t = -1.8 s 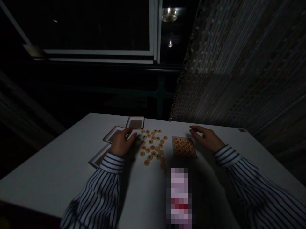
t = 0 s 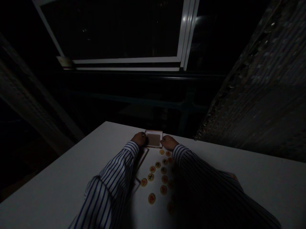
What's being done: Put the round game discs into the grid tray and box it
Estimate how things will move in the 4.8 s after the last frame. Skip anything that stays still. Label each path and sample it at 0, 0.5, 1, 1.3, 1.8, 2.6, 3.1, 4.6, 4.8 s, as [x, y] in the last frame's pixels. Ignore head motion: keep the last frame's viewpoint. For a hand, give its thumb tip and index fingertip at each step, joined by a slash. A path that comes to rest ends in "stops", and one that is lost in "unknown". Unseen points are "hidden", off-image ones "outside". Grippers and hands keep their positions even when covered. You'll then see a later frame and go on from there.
Chinese chess cardboard box lid: [153, 139] [155, 135] [159, 132] [164, 131] [175, 137] [191, 152] [204, 170] [219, 184] [214, 181]
left hand: [147, 135]/[146, 136] [146, 132]/[147, 131] [148, 129]/[150, 127] [151, 132]/[155, 127] [162, 135]/[161, 131] [179, 155]/[174, 144] [191, 176]/[182, 158] [205, 203]/[190, 174] [197, 195]/[186, 174]
right hand: [161, 142]/[160, 143] [163, 139]/[161, 140] [170, 136]/[165, 134] [177, 138]/[172, 133] [191, 144]/[186, 138] [214, 162]/[206, 148] [233, 186]/[221, 167] [248, 214]/[242, 185] [244, 224]/[239, 191]

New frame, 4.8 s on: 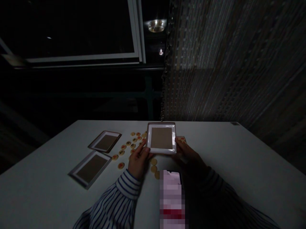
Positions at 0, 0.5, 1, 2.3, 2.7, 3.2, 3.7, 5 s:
Chinese chess cardboard box lid: [162, 138] [163, 140] [162, 140] [161, 147] [161, 148] [157, 145] [157, 145] [159, 137]
right hand: [175, 155]/[174, 139] [174, 156]/[172, 146] [175, 156]/[172, 148] [177, 156]/[174, 145] [177, 155]/[175, 143] [177, 154]/[175, 141] [175, 154]/[173, 141] [178, 148]/[175, 143]

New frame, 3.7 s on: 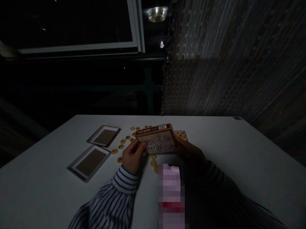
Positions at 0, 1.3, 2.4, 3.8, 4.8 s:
Chinese chess cardboard box lid: [156, 139] [159, 132] [164, 141] [159, 134] [161, 139]
right hand: [176, 149]/[173, 136] [178, 142]/[175, 137] [182, 141]/[178, 133] [178, 146]/[176, 136] [178, 146]/[175, 136]

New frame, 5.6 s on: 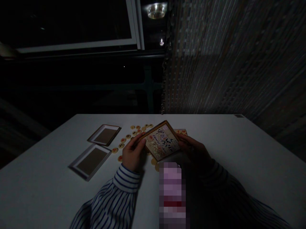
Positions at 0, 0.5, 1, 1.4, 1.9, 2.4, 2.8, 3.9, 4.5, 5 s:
Chinese chess cardboard box lid: [162, 141] [159, 135] [159, 133] [163, 133] [164, 135] [161, 143] [166, 149] [163, 137] [168, 135] [168, 137]
left hand: [145, 140]/[142, 134] [142, 138]/[140, 135] [143, 138]/[140, 137] [148, 141]/[144, 139] [151, 143]/[148, 139] [147, 142]/[141, 131] [152, 145]/[148, 136] [155, 144]/[151, 139] [159, 153]/[158, 139] [158, 153]/[160, 143]

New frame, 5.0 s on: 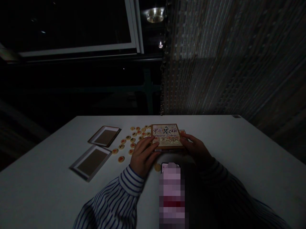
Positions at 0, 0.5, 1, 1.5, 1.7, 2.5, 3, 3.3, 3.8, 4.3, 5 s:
Chinese chess cardboard box lid: [167, 137] [164, 136] [170, 134] [179, 123] [179, 121] [177, 118] [177, 119] [177, 120] [177, 122] stops
left hand: [157, 153]/[159, 143] [155, 150]/[156, 140] [159, 138]/[158, 128] [167, 119]/[166, 113] [168, 117]/[167, 111] [166, 117]/[166, 112] [166, 118]/[167, 114] [167, 119]/[168, 116] [167, 120]/[168, 117] stops
right hand: [181, 138]/[176, 135] [177, 147]/[175, 134] [185, 138]/[180, 131] [193, 123]/[189, 118] [194, 120]/[189, 114] [188, 116]/[184, 115] [188, 117]/[185, 116] [188, 118]/[184, 117] [187, 120]/[184, 118] stops

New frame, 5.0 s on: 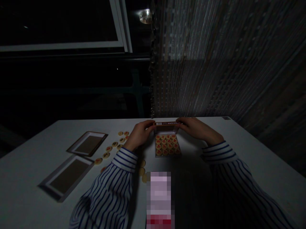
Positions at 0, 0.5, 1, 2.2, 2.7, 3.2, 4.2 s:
left hand: [156, 125]/[158, 123] [155, 126]/[157, 123] [155, 126]/[156, 122] [156, 127]/[158, 124] [156, 128]/[158, 124] [156, 128]/[159, 126] [156, 135]/[158, 128]
right hand: [177, 125]/[175, 124] [177, 125]/[174, 124] [177, 125]/[174, 124] [177, 126]/[175, 125] [177, 127]/[175, 125] [179, 129]/[177, 124] [181, 134]/[177, 129]

